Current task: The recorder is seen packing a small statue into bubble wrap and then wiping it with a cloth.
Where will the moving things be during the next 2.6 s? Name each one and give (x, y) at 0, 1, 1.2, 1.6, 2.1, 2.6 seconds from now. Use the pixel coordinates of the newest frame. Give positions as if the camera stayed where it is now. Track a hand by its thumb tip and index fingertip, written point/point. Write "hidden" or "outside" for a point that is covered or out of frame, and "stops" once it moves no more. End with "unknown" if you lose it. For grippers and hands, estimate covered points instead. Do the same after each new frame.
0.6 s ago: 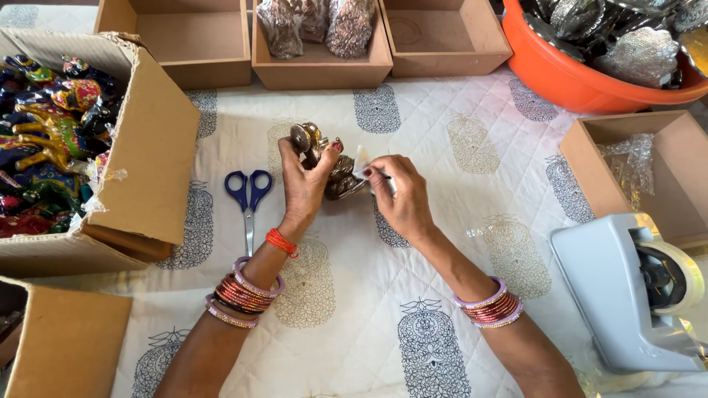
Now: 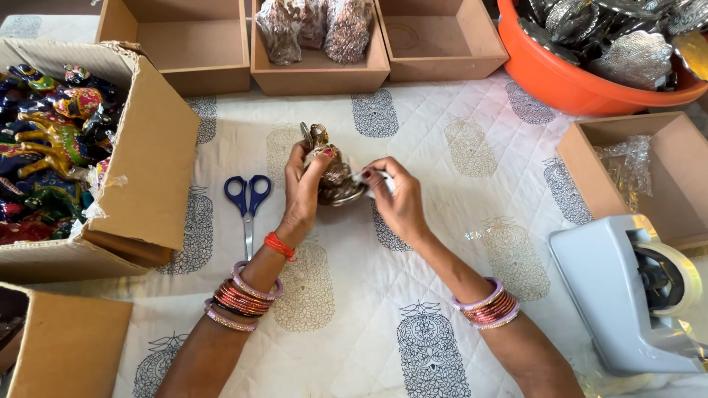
small white cloth: (363, 176) (356, 181) (340, 194) (331, 189) stops
left hand: (325, 154)/(320, 145) (328, 167)/(331, 148) (326, 155)/(324, 146) (316, 149)/(314, 136) (314, 146)/(344, 153) (319, 149)/(331, 150)
right hand: (364, 178)/(363, 175) (349, 191)/(352, 183) (335, 207)/(336, 195) (336, 208)/(332, 198) (336, 215)/(331, 209) (336, 213)/(329, 207)

